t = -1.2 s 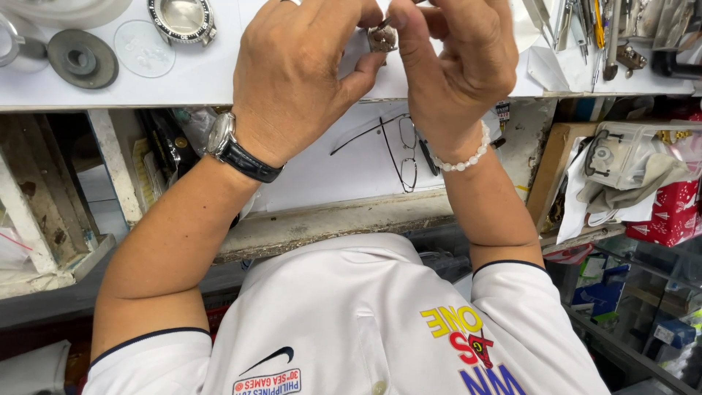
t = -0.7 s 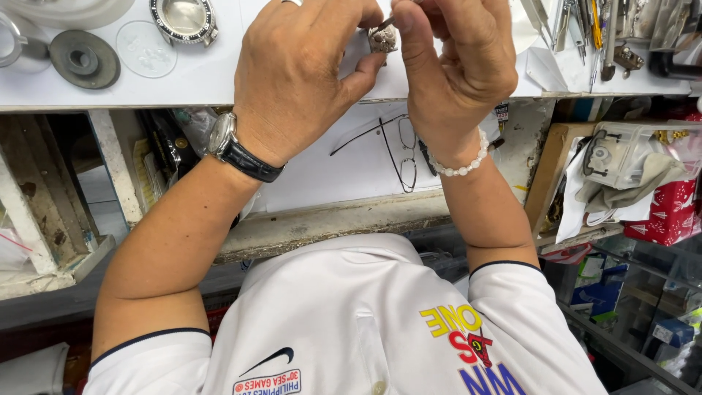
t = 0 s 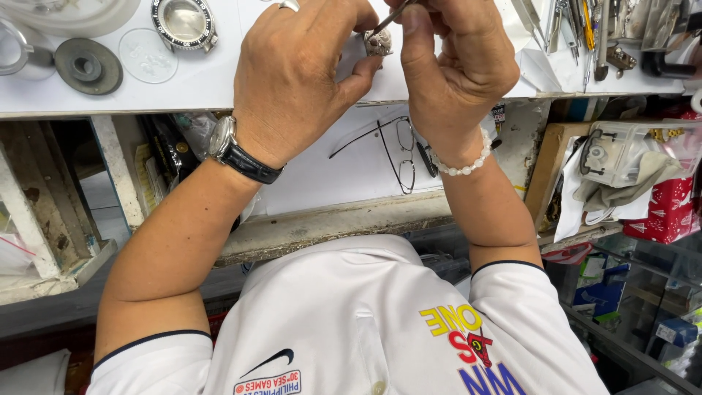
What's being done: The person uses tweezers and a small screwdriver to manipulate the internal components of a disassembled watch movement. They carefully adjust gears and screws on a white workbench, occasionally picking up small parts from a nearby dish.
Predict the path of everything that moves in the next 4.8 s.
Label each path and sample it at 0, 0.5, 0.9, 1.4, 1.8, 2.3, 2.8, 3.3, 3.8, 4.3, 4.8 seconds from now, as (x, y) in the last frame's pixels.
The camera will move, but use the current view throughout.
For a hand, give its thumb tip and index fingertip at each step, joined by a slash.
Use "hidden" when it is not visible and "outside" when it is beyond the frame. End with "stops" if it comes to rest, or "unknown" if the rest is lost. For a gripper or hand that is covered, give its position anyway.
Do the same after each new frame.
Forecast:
small screwdriver with green band: (397, 12) (404, 14) (400, 14) (407, 11) (409, 8) (413, 9) (552, 8) (534, 72) (457, 35) stops
steel tweezers: (528, 18) (528, 18) (528, 18) (528, 18) (528, 18) (528, 18) (528, 18) (528, 18) (528, 18) (474, 72) (421, 127)
left hand: (368, 51)/(360, 35) (369, 55)/(360, 35) (369, 54)/(362, 34) (369, 53)/(363, 33) (367, 54)/(362, 34) (369, 55)/(364, 32) (375, 50)/(364, 30) (370, 49)/(368, 27) (372, 49)/(368, 29) (380, 45)/(371, 27) (381, 47)/(371, 23)
right hand: (411, 11)/outside (405, 11)/outside (415, 11)/outside (405, 8)/outside (410, 6)/outside (427, 10)/outside (561, 26)/(590, 13) (537, 95)/(558, 96) (507, 58)/(531, 48) outside/(561, 19) (408, 109)/(416, 97)

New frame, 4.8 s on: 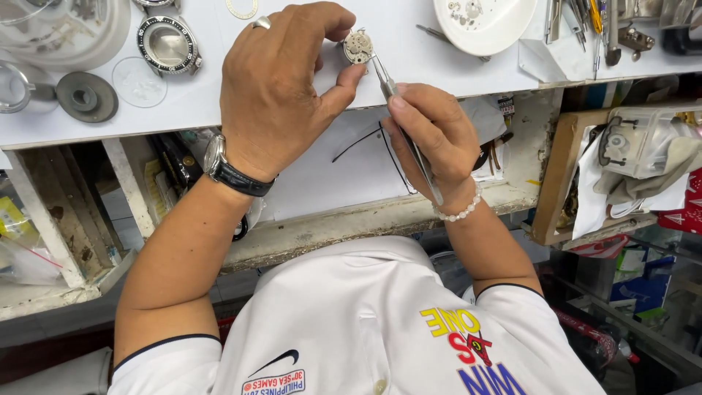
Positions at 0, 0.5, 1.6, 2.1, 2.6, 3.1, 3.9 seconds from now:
steel tweezers: (408, 132) (403, 130) (459, 120) (447, 122) stops
round watch movement on holder: (358, 47) (357, 47) (349, 36) (346, 21) stops
small metal watch bridge plate: hidden (362, 52) (383, 58) (387, 65) (390, 64) (391, 61) hidden
left hand: (358, 56)/(342, 35) (356, 58)/(342, 31) (341, 54)/(337, 17) (344, 44)/(334, 9) (392, 110)/(380, 85) (399, 111)/(386, 72) (401, 116)/(390, 69)
right hand: (394, 114)/(396, 104) (387, 109)/(389, 103) (435, 102)/(437, 92) (425, 104)/(436, 90) (425, 97)/(425, 85) (423, 95)/(423, 83) (422, 92)/(419, 83)

